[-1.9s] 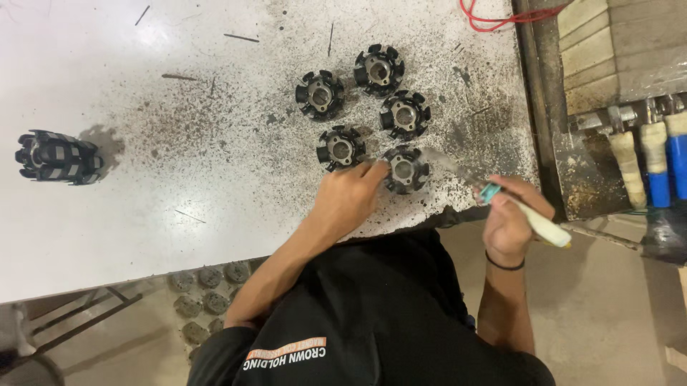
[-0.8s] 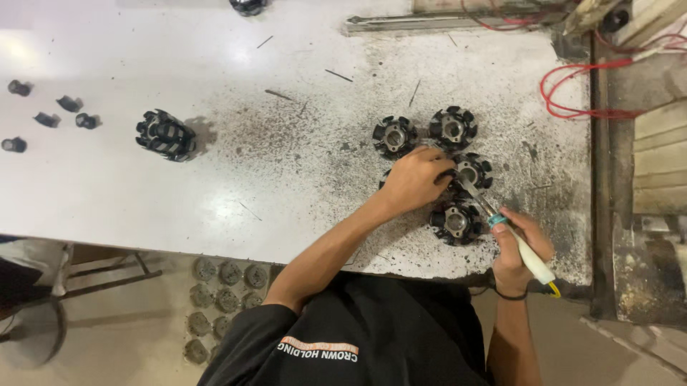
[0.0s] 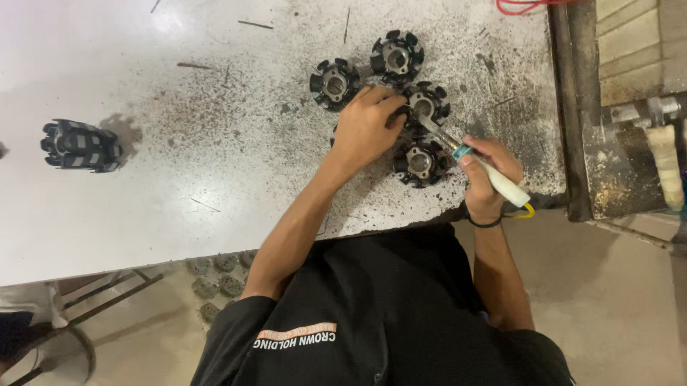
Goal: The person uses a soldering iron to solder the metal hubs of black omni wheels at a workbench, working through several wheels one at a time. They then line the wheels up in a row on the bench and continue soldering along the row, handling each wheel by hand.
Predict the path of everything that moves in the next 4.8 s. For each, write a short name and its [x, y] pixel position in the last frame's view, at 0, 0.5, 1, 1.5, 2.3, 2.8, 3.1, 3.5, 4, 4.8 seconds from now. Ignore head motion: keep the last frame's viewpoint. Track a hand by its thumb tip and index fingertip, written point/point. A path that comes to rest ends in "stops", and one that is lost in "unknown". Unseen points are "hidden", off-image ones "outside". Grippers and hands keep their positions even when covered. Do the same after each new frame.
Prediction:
soldering iron with white handle and teal collar: [463, 153] [466, 149] [460, 147] [498, 128] [504, 105] [498, 104] [503, 100] [502, 96] [503, 98] [408, 129]
black wheel with metal hub: [62, 144] [62, 144] [62, 144] [62, 144] [92, 114] [190, 87] [275, 102] [272, 96] stops
black wheel with metal hub: [85, 147] [85, 147] [85, 147] [85, 147] [105, 126] [201, 98] [199, 91] [198, 93] [306, 157] [306, 152]
black wheel with metal hub: [106, 151] [106, 151] [106, 151] [106, 151] [114, 135] [204, 110] [184, 117] [184, 117] [184, 117] [232, 120]
thin solder wire: hidden hidden hidden [247, 231] hidden hidden hidden [190, 176] [245, 224] hidden
left hand: [400, 118]/[402, 103] [396, 112]/[404, 104] [400, 109]/[403, 102] [203, 129]/[189, 115] [129, 127]/[96, 118] [230, 113]/[205, 99] [289, 134]/[284, 108] [230, 112]/[193, 85] [325, 182]/[297, 147] [241, 143]/[226, 118]
right hand: [467, 159]/[469, 144] [470, 152]/[472, 138] [465, 154]/[464, 136] [523, 149]/[511, 110] [528, 120]/[519, 90] [518, 110]/[507, 89] [522, 112]/[514, 85] [520, 112]/[512, 87] [524, 114]/[515, 87] [416, 133]/[406, 115]

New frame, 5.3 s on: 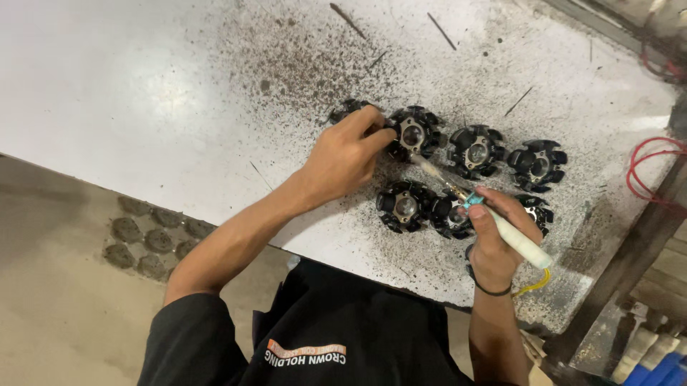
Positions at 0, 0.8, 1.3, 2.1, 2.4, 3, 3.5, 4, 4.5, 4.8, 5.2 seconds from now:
soldering iron with white handle and teal collar: [473, 202] [469, 194] [469, 185] [448, 276] [444, 272] [433, 272] [448, 256] [424, 256] [399, 261] [391, 259] [367, 261]
black wheel with metal hub: [354, 122] [354, 122] [354, 122] [354, 122] [354, 122] [354, 122] [345, 131] [355, 189] stops
left hand: [373, 146]/[390, 134] [384, 159]/[394, 144] [386, 152]/[396, 136] [364, 222]/[383, 212] [362, 220]/[385, 211] [362, 222]/[380, 213] [351, 155]/[331, 100] [341, 204]/[344, 167] [314, 207]/[323, 198] [313, 209]/[325, 196] [316, 209]/[331, 197]
right hand: [478, 207]/[483, 192] [474, 192]/[478, 182] [478, 182]/[484, 177] [448, 282]/[456, 264] [447, 276]/[455, 263] [430, 278]/[445, 264] [449, 267]/[456, 245] [427, 263]/[438, 242] [400, 271]/[411, 250] [391, 266]/[403, 247] [365, 270]/[378, 255]

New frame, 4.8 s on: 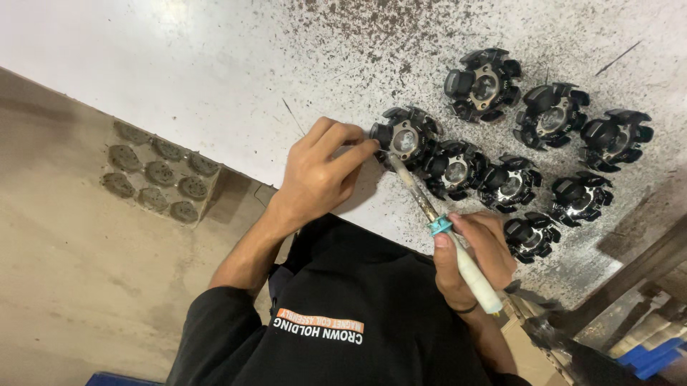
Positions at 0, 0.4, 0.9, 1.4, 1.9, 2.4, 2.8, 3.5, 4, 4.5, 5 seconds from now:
soldering iron with white handle and teal collar: [439, 225] [418, 226] [457, 210] [444, 198] [444, 198] [435, 202] [436, 203] [431, 205] [489, 234] [472, 235] [476, 236]
left hand: [354, 158]/[373, 144] [356, 158]/[379, 147] [353, 143]/[376, 127] [370, 148]/[380, 139] [375, 150]/[384, 136] [365, 145]/[383, 134] [375, 149]/[385, 137] [367, 144]/[381, 133] [398, 182]/[421, 178] [420, 186]/[437, 172] [422, 186]/[439, 170]
right hand: [438, 233]/[455, 214] [413, 236]/[432, 222] [473, 229]/[478, 202] [456, 218]/[460, 192] [455, 218]/[459, 192] [440, 223]/[449, 199] [444, 223]/[452, 198] [436, 224]/[445, 202] [498, 258]/[506, 230] [480, 258]/[487, 230] [482, 258]/[488, 229]

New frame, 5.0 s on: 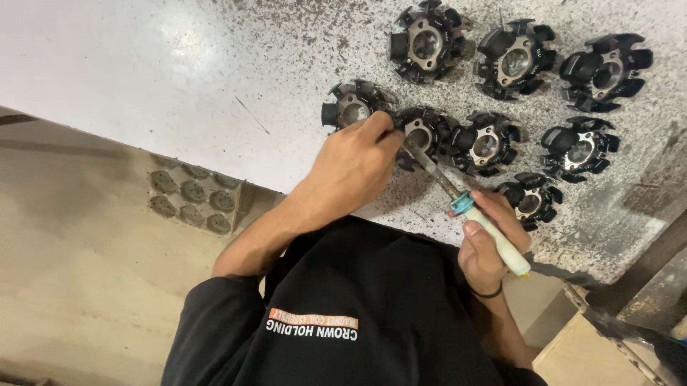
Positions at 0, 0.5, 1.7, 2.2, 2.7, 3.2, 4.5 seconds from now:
soldering iron with white handle and teal collar: [462, 204] [461, 208] [502, 133] [477, 109] [484, 108] [485, 104] [484, 110]
left hand: [386, 158]/[400, 137] [386, 157]/[398, 139] [371, 100]/[393, 101] [390, 47]/[402, 32] [395, 56]/[400, 43] [398, 59]/[400, 48] [392, 51]/[401, 40]
right hand: [471, 227]/[474, 195] [465, 230]/[474, 199] [514, 156]/[521, 124] [489, 130]/[499, 101] [498, 130]/[505, 99] [502, 126]/[507, 94] [497, 137]/[504, 104]

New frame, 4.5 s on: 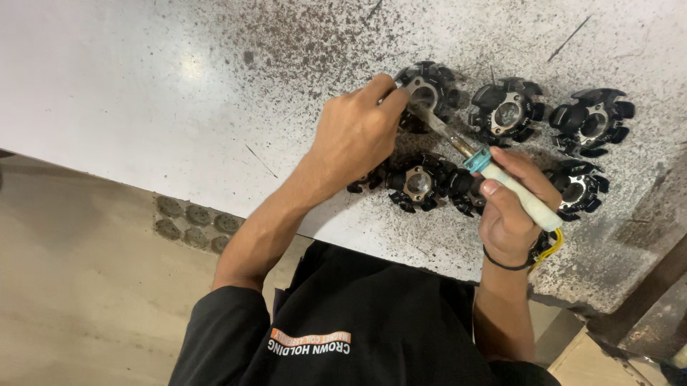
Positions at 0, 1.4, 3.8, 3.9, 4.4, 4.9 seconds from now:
soldering iron with white handle and teal collar: [478, 161] [655, 379] hidden hidden outside outside
left hand: [390, 107]/[399, 98] [195, 141]/[196, 136] unknown
right hand: [490, 187]/[496, 156] outside/[659, 380] unknown

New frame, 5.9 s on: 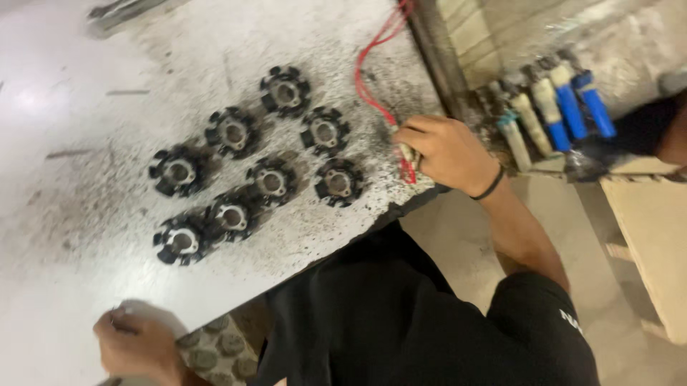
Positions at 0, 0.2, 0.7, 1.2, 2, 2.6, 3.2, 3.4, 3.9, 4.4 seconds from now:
taped test probes with red leads: [406, 150] [409, 166] [439, 183] [369, 179] [369, 177] [366, 174] [355, 119] [361, 112] [356, 113] [350, 119]
left hand: [121, 315]/[122, 311] [127, 285]/[128, 282] [117, 311]/[117, 310] [115, 313]/[116, 311] [119, 310]/[119, 309] [121, 307]/[121, 306] [128, 302]/[126, 299] [132, 296]/[127, 302] [127, 297]/[122, 301] [113, 314]/[121, 319]
right hand: [407, 155]/[399, 145] [406, 173]/[408, 159] [419, 179]/[420, 170] [357, 184]/[358, 175] [360, 184]/[359, 170] [359, 180]/[358, 166] [348, 124]/[350, 115] [355, 119]/[360, 111] [350, 119]/[351, 108] [341, 126]/[338, 110]

